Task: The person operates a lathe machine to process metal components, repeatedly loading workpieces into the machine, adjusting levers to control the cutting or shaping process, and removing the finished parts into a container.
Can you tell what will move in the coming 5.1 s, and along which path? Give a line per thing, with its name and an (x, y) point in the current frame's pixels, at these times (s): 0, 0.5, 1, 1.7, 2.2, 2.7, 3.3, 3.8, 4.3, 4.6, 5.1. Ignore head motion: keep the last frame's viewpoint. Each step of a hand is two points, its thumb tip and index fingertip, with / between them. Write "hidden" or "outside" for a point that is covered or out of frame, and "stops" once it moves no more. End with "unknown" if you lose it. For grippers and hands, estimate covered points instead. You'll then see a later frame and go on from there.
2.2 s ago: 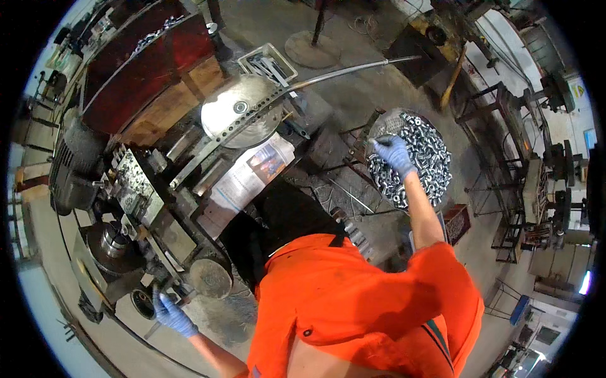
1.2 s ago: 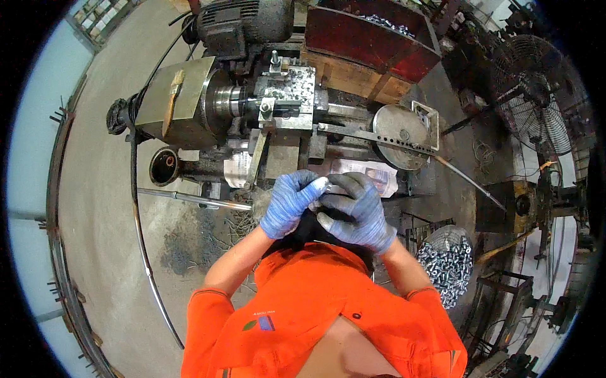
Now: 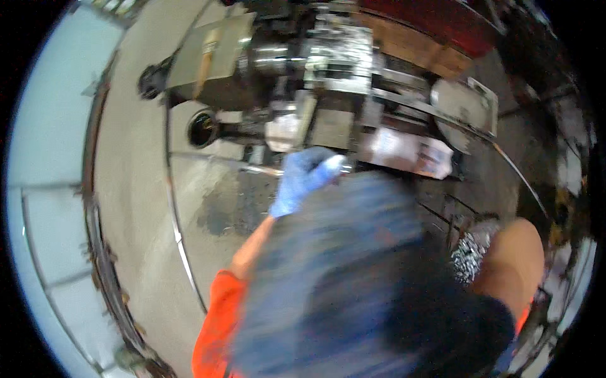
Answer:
small cylindrical metal workpiece: (345, 167) (353, 160) (319, 160) (341, 143) (323, 119) hidden hidden hidden hidden hidden (310, 62)
long curved clamping lever: (171, 189) (171, 189) (171, 189) (171, 189) (171, 189) (168, 183) (167, 191) (175, 207) (149, 183) (144, 190) (154, 187)
left hand: (343, 161)/(339, 170) (350, 153)/(348, 167) (315, 151)/(323, 163) (321, 137)/(322, 149) (249, 149)/(250, 141) (187, 202)/(182, 204) (185, 200)/(178, 202) (191, 230)/(189, 235) (149, 214)/(146, 215) (156, 185)/(150, 182) (242, 163)/(239, 162)
right hand: (326, 278)/(325, 243) (346, 286)/(347, 254) (324, 270)/(326, 247) (323, 186)/(325, 162) (301, 158)/(306, 136) (291, 80)/(312, 66) (288, 79)/(304, 68) (281, 78)/(298, 62) (289, 70)/(308, 57) (292, 59)/(297, 47) (466, 130)/(471, 129)

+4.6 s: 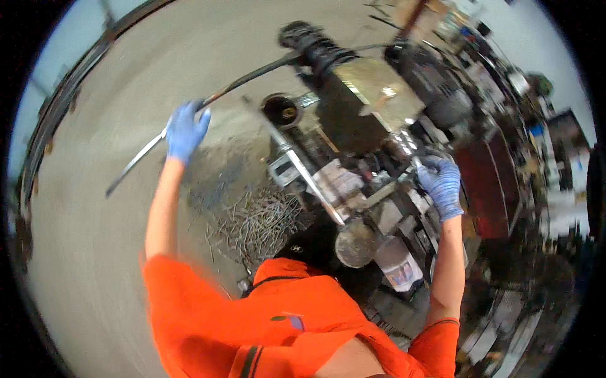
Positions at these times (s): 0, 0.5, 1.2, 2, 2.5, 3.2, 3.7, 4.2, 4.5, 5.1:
long curved clamping lever: (201, 104) (216, 111) stops
steel feed lever with large disc: hidden (460, 310) (445, 314) (414, 328) stops
left hand: (205, 110)/(202, 101) (264, 164)/(261, 160) (240, 108)/(241, 115) (258, 118)/(258, 119) (261, 116)/(262, 120) stops
right hand: (417, 162)/(423, 156) (447, 274)/(449, 275) (442, 317)/(447, 321) (398, 362)/(400, 367) (397, 361)/(401, 364) (396, 361)/(399, 366) (395, 361)/(399, 363) (393, 362)/(398, 364) (394, 361)/(396, 366) (392, 361)/(393, 367)

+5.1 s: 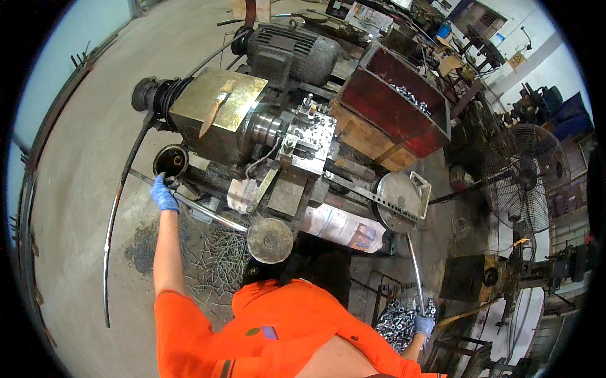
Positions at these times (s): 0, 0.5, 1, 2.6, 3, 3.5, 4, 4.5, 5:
steel feed lever with large disc: (417, 273) (417, 273) (416, 273) (415, 276) (415, 277) (414, 278) (415, 278) (441, 243) (444, 230)
left hand: (161, 173)/(166, 173) (161, 174)/(165, 174) (161, 174)/(165, 173) (160, 174)/(164, 173) (161, 173)/(164, 173) (161, 173)/(165, 173) (159, 173)/(163, 173) (161, 177)/(165, 178) (156, 189)/(163, 190)
right hand: (417, 315)/(423, 319) (416, 314)/(423, 319) (416, 315)/(429, 309) (414, 315)/(425, 311) (411, 322)/(418, 325) (410, 323)/(417, 326) (409, 296)/(421, 298) (443, 248)/(449, 249) (423, 244)/(440, 239)

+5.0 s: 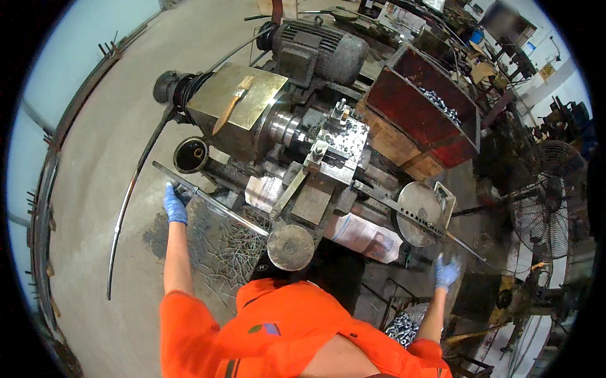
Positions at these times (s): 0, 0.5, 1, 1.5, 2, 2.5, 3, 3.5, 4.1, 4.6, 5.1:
wooden-handled brush: (233, 104) (233, 104) (233, 104) (233, 104) (233, 104) (233, 104) (233, 104) (239, 106) (283, 156) (242, 101) (239, 103)
long curved clamping lever: (131, 187) (131, 187) (131, 187) (131, 192) (146, 204) (152, 192) stops
left hand: (174, 181)/(182, 182) (226, 196)/(219, 204) (222, 207)/(217, 206) (148, 180)/(145, 176) (155, 200)/(149, 211) (161, 205)/(148, 199) (215, 129)/(199, 107) (235, 131)/(231, 116) (282, 166)/(281, 159) (232, 125)/(229, 108) (169, 120)/(168, 123)
right hand: (441, 256)/(458, 253) (410, 282)/(413, 284) (427, 260)/(430, 262) (310, 145)/(318, 134) (287, 144)/(304, 134) (296, 139)/(314, 141) (417, 127)/(433, 113) (354, 255)/(361, 246) (355, 262)/(363, 253) (380, 272)/(385, 269) (423, 325)/(421, 330)

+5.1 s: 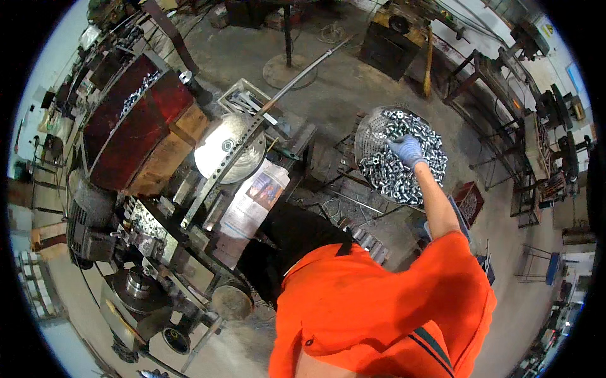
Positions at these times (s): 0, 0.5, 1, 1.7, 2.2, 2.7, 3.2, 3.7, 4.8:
small cylindrical metal workpiece: hidden (374, 155) (289, 175) (202, 276) (180, 300) (152, 276) hidden hidden hidden
left hand: (141, 372)/(145, 369) (143, 370)/(146, 367) (178, 295)/(175, 285) (194, 271)/(200, 271) (171, 301)/(182, 298) (167, 367)/(171, 365) (211, 377)/outside outside outside
right hand: (384, 143)/(392, 143) (373, 155)/(381, 147) (291, 183)/(288, 173) (211, 295)/(200, 285) (199, 320)/(184, 303) (160, 295)/(155, 273) (154, 286)/(152, 264) (152, 282)/(146, 263) (145, 245)/(143, 241)

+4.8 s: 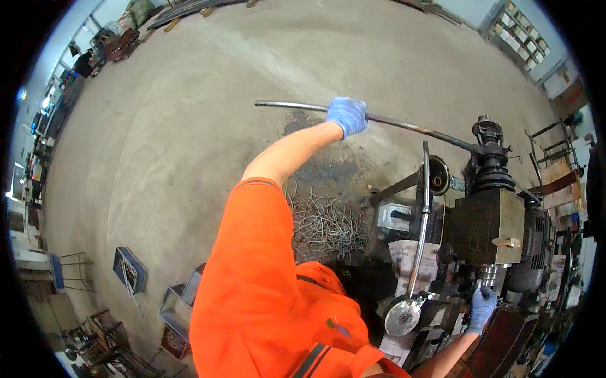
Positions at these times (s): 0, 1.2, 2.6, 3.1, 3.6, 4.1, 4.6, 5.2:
sliding metal tool block: (478, 315) (478, 315) (473, 305) stops
left hand: (361, 116)/(358, 115) (390, 205)/(390, 190) (421, 166)/(415, 168) stops
right hand: (478, 288)/(480, 289) outside outside outside outside outside outside outside

